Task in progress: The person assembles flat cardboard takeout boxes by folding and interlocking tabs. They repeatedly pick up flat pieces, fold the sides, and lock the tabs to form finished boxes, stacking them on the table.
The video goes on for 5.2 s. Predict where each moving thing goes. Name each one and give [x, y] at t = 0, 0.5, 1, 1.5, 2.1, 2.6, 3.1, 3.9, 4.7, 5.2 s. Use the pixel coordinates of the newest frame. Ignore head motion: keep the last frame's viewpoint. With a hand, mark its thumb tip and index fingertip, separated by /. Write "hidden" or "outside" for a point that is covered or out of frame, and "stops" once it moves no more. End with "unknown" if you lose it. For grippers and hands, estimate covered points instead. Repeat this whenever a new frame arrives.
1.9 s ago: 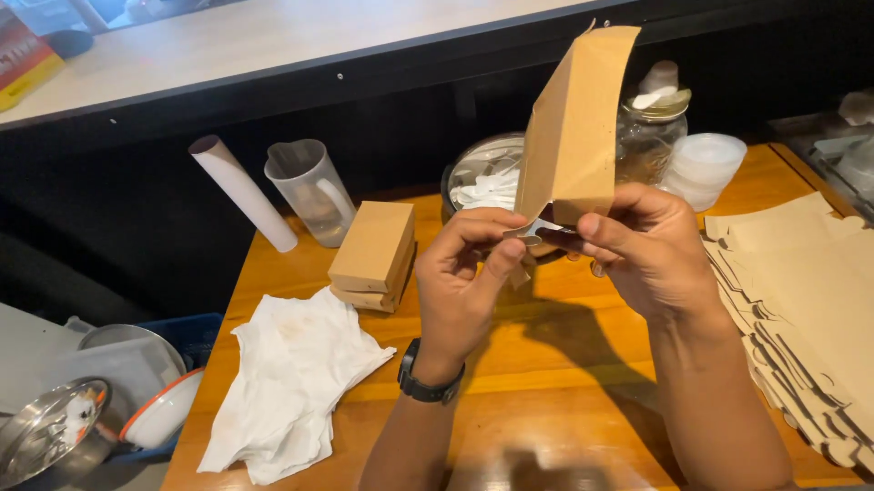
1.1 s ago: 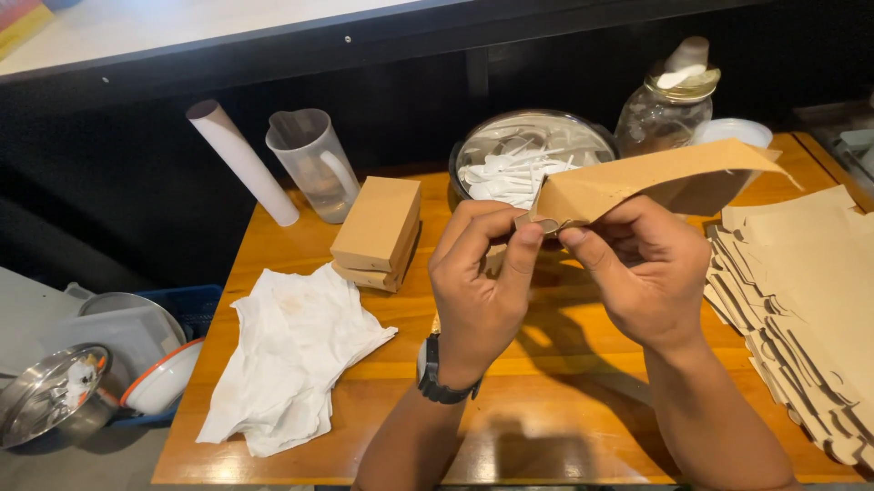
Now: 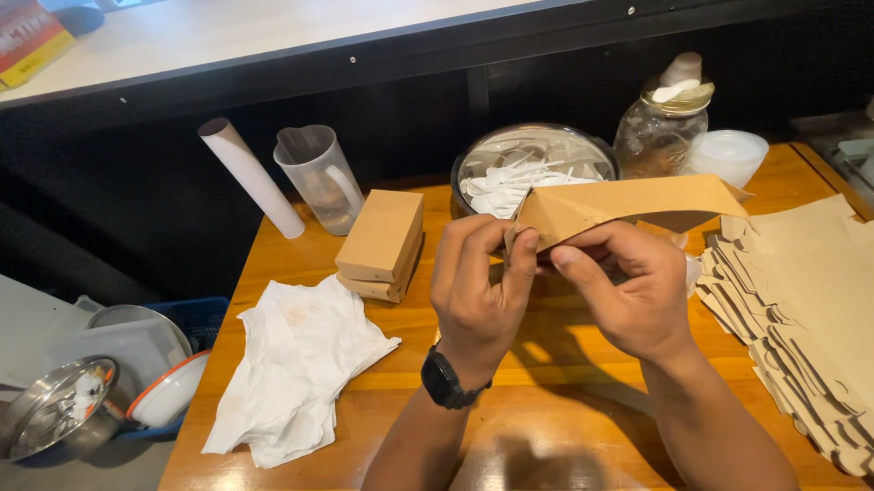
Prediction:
brown cardboard takeout box: [617, 207] [626, 214] [642, 204] [624, 192] [558, 228] [517, 225] [471, 217] [492, 216] [489, 211] [487, 219]
left hand: [528, 225]/[517, 227] [538, 239]/[545, 230] [559, 254]/[542, 200] [500, 235]/[508, 212] [475, 240]/[511, 196] [474, 225]/[490, 240] [526, 245]/[502, 247] [547, 243]/[530, 242] [547, 242]/[536, 243] [547, 239]/[544, 241]
right hand: [557, 247]/[557, 250] [561, 232]/[562, 238] [566, 244]/[567, 245] [546, 258]/[574, 211] [633, 202]/[619, 178] [562, 239]/[566, 198] [575, 223]/[585, 213] [567, 235]/[562, 234] [559, 232]/[570, 241] [559, 232]/[562, 225]

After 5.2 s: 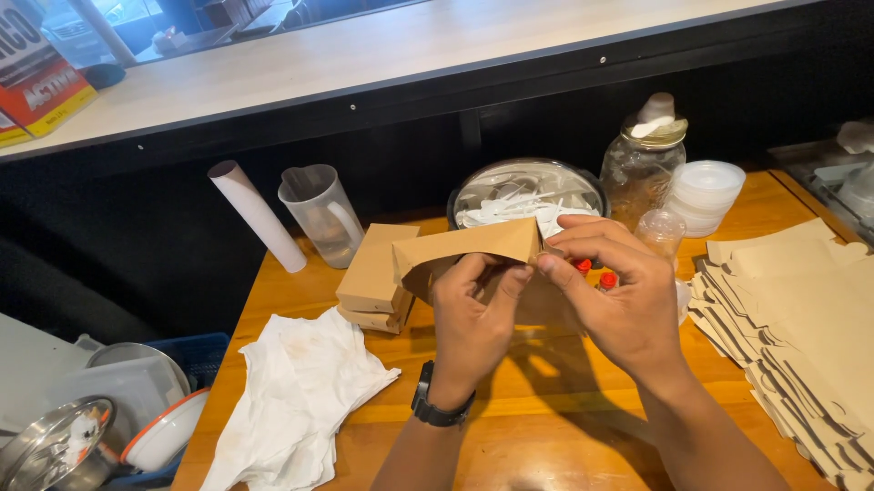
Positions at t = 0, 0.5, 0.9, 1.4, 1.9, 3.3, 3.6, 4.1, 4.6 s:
brown cardboard takeout box: [475, 250] [469, 259] [468, 271] [460, 278] [465, 271] [496, 223] [478, 263] [475, 262] [497, 264]
left hand: [530, 266]/[528, 268] [532, 270]/[525, 264] [511, 289]/[511, 291] [517, 290]/[510, 286] [503, 281]/[484, 281] [566, 287]/[556, 261] [562, 279]/[555, 252] [538, 268]/[536, 242] [540, 276]/[531, 235]
right hand: [542, 259]/[544, 253] [543, 262]/[540, 260] [541, 293]/[548, 278] [540, 314]/[536, 281] [593, 322]/[502, 276] [590, 233]/[599, 209] [568, 250]/[545, 230] [558, 261]/[545, 234] [563, 254]/[603, 218]

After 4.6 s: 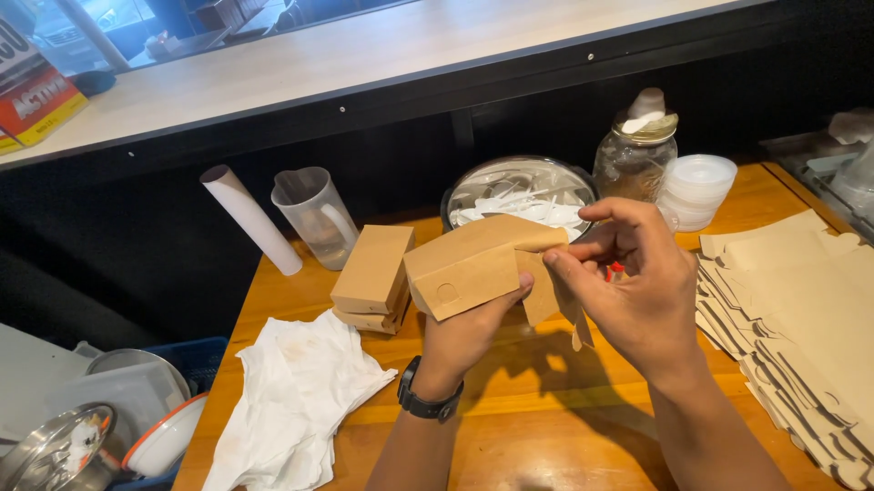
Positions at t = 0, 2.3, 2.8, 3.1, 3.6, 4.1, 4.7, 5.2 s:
brown cardboard takeout box: [485, 263] [470, 269] [458, 262] stops
left hand: [528, 275]/[519, 234] [506, 272]/[499, 272] [501, 274]/[491, 264] [509, 273]/[507, 277] [516, 275]/[513, 259] [518, 273]/[520, 274] [522, 273]/[527, 275] [523, 275]/[531, 268]
right hand: [551, 252]/[588, 215] [616, 316]/[648, 269] [544, 325]/[556, 307] [540, 292]/[580, 292] [543, 270]/[574, 282] [540, 271]/[574, 282] [547, 258]/[558, 271] [540, 260]/[551, 274]

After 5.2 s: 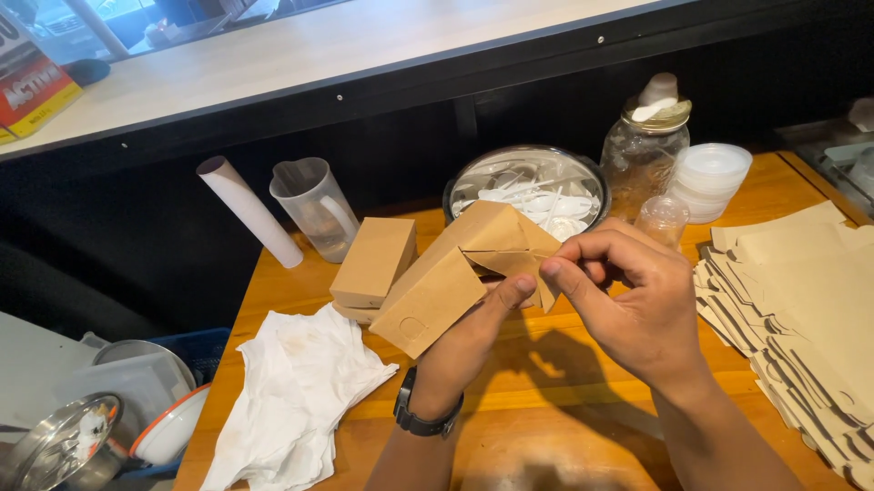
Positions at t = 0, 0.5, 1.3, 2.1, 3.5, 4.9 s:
brown cardboard takeout box: [462, 267] [474, 277] [492, 242] [445, 235] [531, 286] [526, 282]
left hand: [528, 275]/[536, 266] [522, 306]/[517, 332] [558, 296]/[545, 289] [551, 320]/[548, 250] [529, 271]/[522, 251] [535, 269]/[518, 250]
right hand: [547, 258]/[558, 273] [556, 376]/[544, 215] [623, 197]/[584, 214] [535, 285]/[571, 281] [551, 260]/[585, 224] [554, 257]/[594, 210]

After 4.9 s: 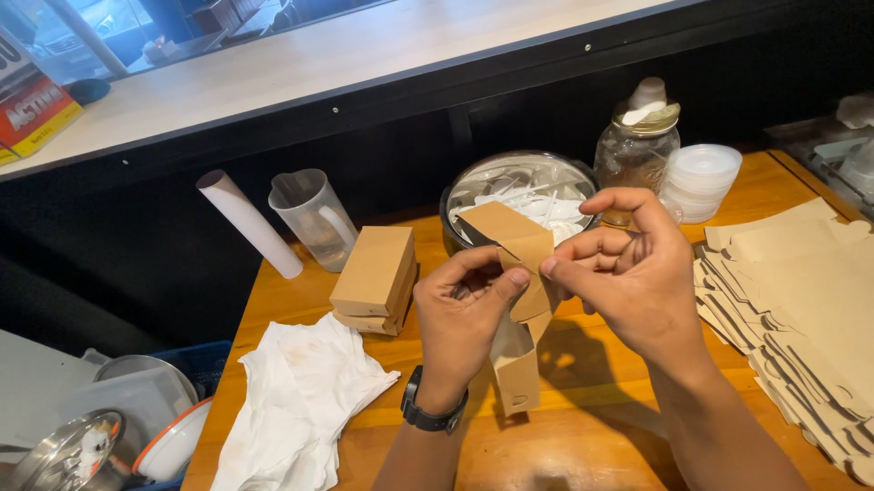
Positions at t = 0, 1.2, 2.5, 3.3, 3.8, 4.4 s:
brown cardboard takeout box: [519, 286] [496, 316] [501, 255] [506, 265] [527, 245] [525, 219]
left hand: [527, 274]/[511, 255] [463, 246]/[458, 237] [508, 266]/[508, 257] [512, 269]/[511, 254] [538, 315]/[543, 333] [403, 271]/[421, 209]
right hand: [546, 262]/[582, 214] [514, 318]/[509, 294] [522, 265]/[550, 266] [530, 263]/[541, 273] [595, 255]/[555, 179] [622, 253]/[597, 170]

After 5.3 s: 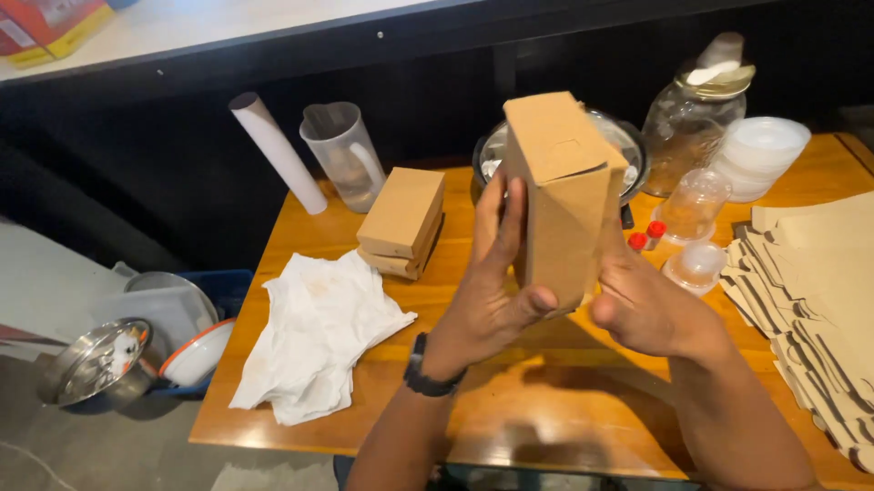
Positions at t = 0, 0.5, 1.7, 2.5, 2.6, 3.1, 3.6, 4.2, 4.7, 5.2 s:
brown cardboard takeout box: [563, 205] [377, 314] hidden [397, 317] stops
flat brown cardboard box blank: [830, 280] [830, 280] [830, 280] [830, 280] [830, 280] outside [741, 185] [631, 164] [636, 155] [614, 211]
left hand: [543, 293]/[517, 184] [391, 348]/[358, 339] [416, 338]/[386, 309] [563, 377]/[548, 339] [563, 378]/[550, 339] [658, 333]/[673, 265] [674, 364]/[662, 190] [597, 250]/[606, 212] [577, 210]/[586, 193] [556, 210]/[554, 194]
right hand: [615, 306]/[561, 176] [530, 438]/[514, 382] [353, 310]/[348, 303] [793, 281]/[820, 283] [798, 289]/[817, 299] [861, 279]/[852, 294] [746, 283]/[734, 279] [674, 168]/[648, 178] [638, 174]/[629, 175] [601, 194]/[662, 159]

